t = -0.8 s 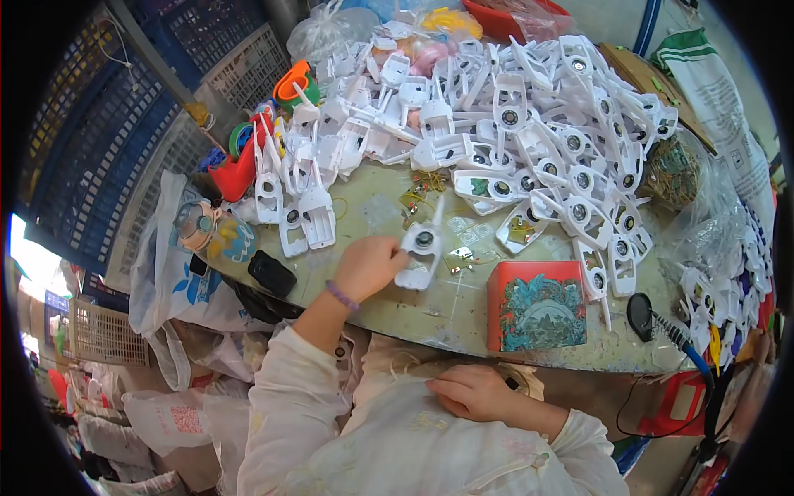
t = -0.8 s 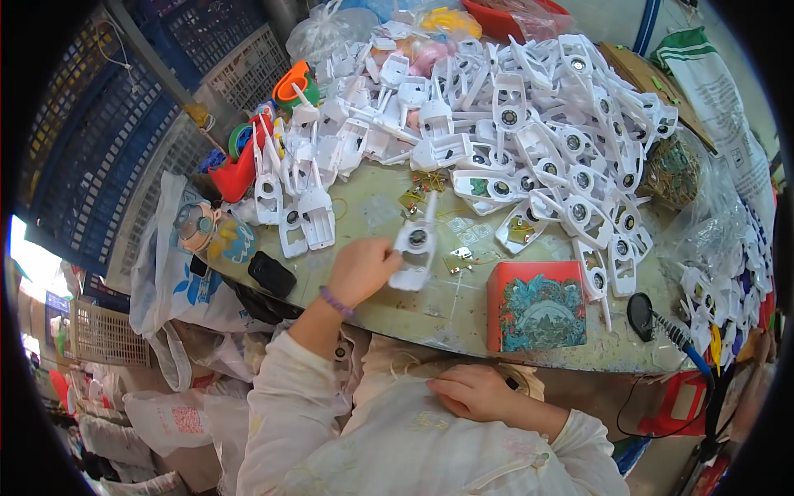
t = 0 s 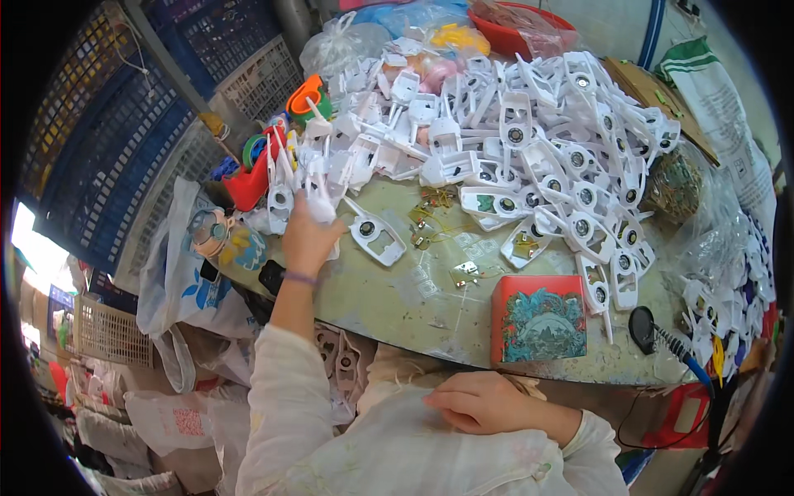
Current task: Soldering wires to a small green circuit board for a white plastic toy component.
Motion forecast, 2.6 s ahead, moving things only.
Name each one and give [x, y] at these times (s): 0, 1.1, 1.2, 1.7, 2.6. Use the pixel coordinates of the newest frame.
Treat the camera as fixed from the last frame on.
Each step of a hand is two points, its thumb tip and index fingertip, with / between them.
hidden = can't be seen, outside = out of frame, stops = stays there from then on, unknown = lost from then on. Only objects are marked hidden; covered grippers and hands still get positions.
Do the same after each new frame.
plain white plastic toy shell: [320, 202] [451, 363] [451, 365] [435, 357] [432, 368]
short thin dark wire: hidden hidden hidden [460, 346] [437, 345]
left hand: [340, 224]/[301, 191] [441, 350]/[456, 327] [440, 350]/[453, 328] [442, 350]/[443, 343] [438, 354]/[440, 345]
right hand: [444, 413]/[429, 399] [456, 354]/[461, 339] [457, 355]/[461, 340] [481, 364]/[481, 350] [527, 245]/[517, 231]

